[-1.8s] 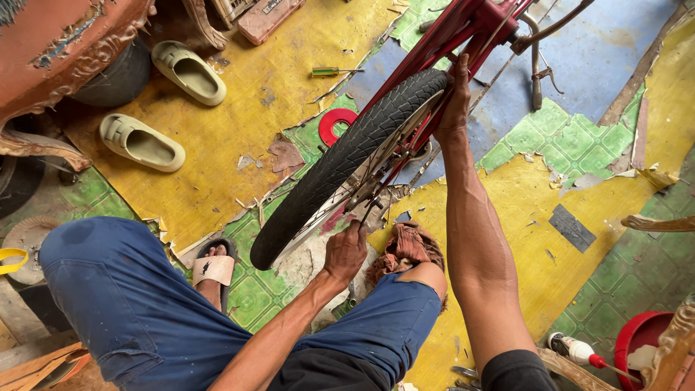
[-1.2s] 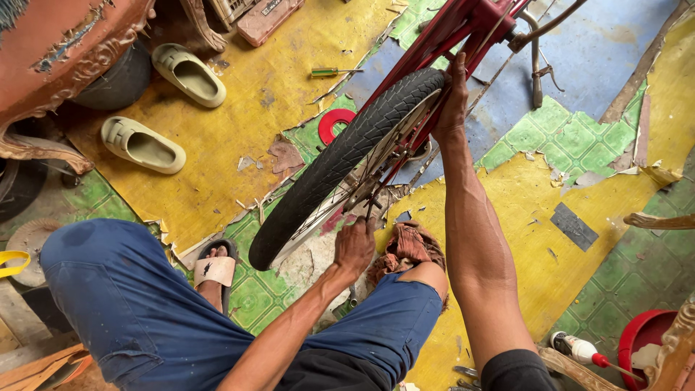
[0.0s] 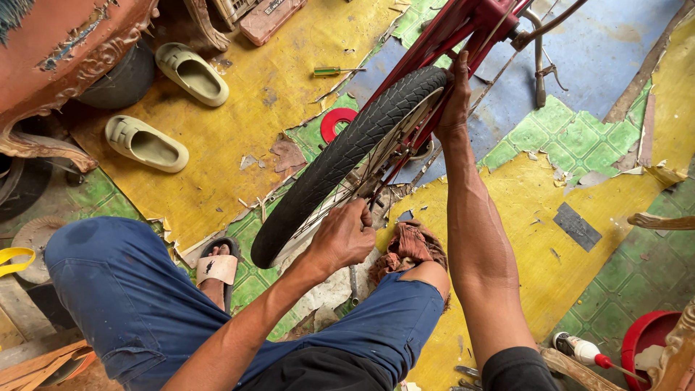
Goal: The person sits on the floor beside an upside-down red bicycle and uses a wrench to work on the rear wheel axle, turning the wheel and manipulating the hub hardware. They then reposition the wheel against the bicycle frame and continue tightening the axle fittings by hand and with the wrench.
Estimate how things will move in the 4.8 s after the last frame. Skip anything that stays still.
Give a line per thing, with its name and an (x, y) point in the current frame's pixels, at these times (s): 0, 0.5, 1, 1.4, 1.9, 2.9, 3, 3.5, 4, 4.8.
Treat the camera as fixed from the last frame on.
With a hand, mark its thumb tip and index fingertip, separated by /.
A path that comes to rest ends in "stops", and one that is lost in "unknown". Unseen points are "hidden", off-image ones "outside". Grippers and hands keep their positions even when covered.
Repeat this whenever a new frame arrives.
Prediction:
metal wrench: (368, 211) (372, 236) (378, 235) (370, 228) (369, 213) (371, 207) (370, 208) (368, 210) (365, 217) (371, 226)
left hand: (366, 228)/(363, 225) (359, 251)/(367, 225) (368, 257)/(367, 259) (363, 248)/(362, 248) (368, 225)/(368, 219) (384, 201)/(377, 226) (382, 202)/(379, 223) (372, 215)/(369, 229) (369, 230)/(359, 227) (362, 244)/(363, 230)

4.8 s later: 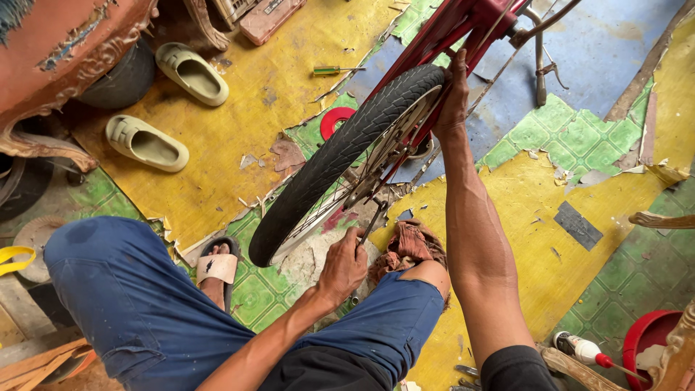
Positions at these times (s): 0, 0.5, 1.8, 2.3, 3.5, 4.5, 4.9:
metal wrench: (370, 225) (370, 226) (366, 220) (363, 227) (357, 236) (362, 223) (357, 230)
right hand: (461, 56)/(434, 78) (464, 55)/(437, 72) (463, 55)/(443, 71) (464, 54)/(441, 70) (467, 57)/(446, 56) (463, 56)/(441, 71) (463, 57)/(437, 77)

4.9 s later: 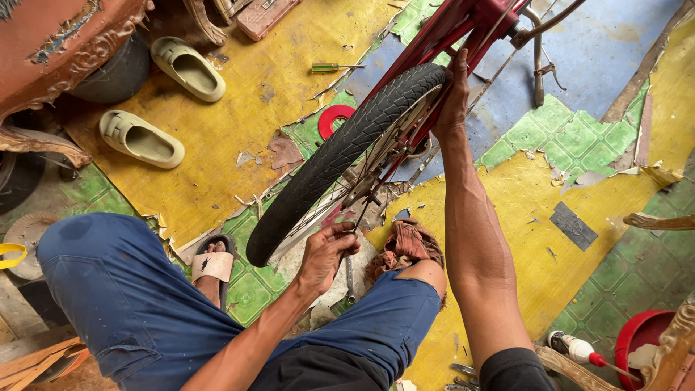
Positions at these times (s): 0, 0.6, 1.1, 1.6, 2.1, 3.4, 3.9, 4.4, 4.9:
metal wrench: (354, 229) (369, 218) (368, 228) (362, 217) (366, 213) (367, 206) (362, 210) (363, 207) (367, 225)
left hand: (352, 238)/(353, 228) (381, 232)/(377, 222) (369, 253)/(365, 228) (364, 230)/(367, 229) (372, 217)/(372, 224) (377, 202)/(372, 230) (364, 217)/(360, 235) (355, 232)/(351, 210) (357, 252)/(354, 219)

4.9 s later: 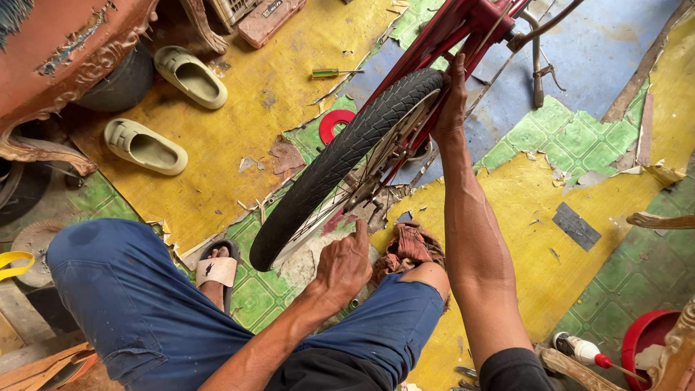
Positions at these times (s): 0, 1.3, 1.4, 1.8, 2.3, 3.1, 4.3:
metal wrench: (369, 228) (383, 235) (383, 236) (380, 232) (381, 231) (379, 218) (376, 218)
bicycle rear wheel with black tire: (352, 168) (371, 175) (372, 175) (373, 176) (370, 175) (367, 174) (364, 174)
left hand: (359, 255)/(356, 222) (369, 264)/(369, 233) (370, 261)/(369, 232) (372, 256)/(369, 242) (375, 246)/(374, 229) (376, 224)/(383, 219) (371, 243)/(369, 235)
right hand: (461, 57)/(433, 79) (484, 60)/(455, 62) (485, 60)/(448, 70) (483, 59)/(452, 72) (481, 58)/(451, 67) (477, 57)/(457, 62) (475, 57)/(457, 63)

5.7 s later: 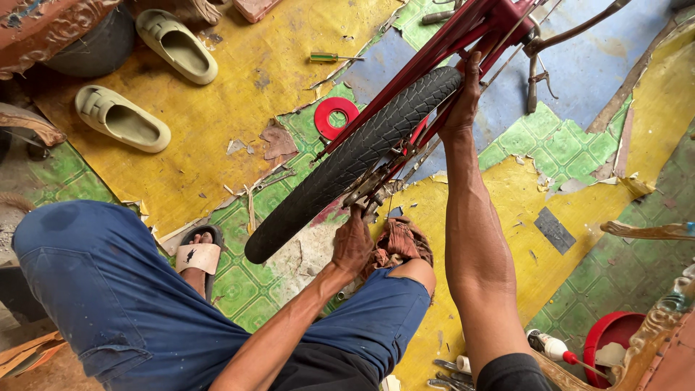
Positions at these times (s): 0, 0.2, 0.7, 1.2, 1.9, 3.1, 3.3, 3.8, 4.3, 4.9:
left hand: (365, 215)/(366, 206) (370, 208)/(372, 207) (369, 210)/(369, 217) (359, 225)/(356, 226) (361, 234)/(363, 236) (370, 205)/(372, 206) (378, 198)/(381, 212) (372, 205)/(371, 214) (355, 233)/(352, 230) (371, 232)/(360, 221)

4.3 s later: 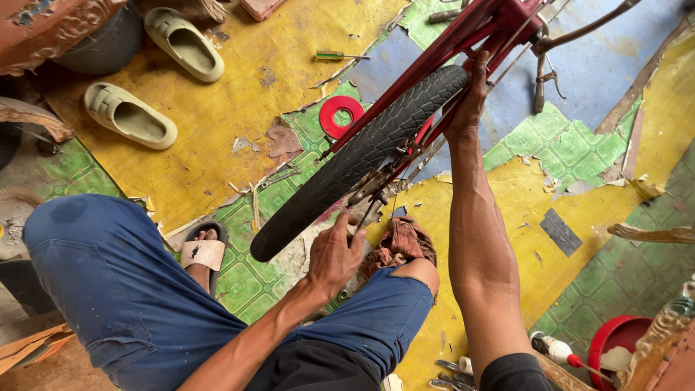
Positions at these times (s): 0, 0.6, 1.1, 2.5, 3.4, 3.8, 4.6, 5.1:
metal wrench: (364, 216) (372, 210) (383, 214) (372, 207) (370, 203) (371, 202) (368, 208) (395, 223)
left hand: (358, 232)/(356, 229) (374, 231)/(363, 220) (376, 239)/(373, 217) (374, 209)/(369, 195) (381, 197)/(380, 210) (376, 203)/(377, 210) (374, 214)/(359, 232) (404, 246)/(404, 244)

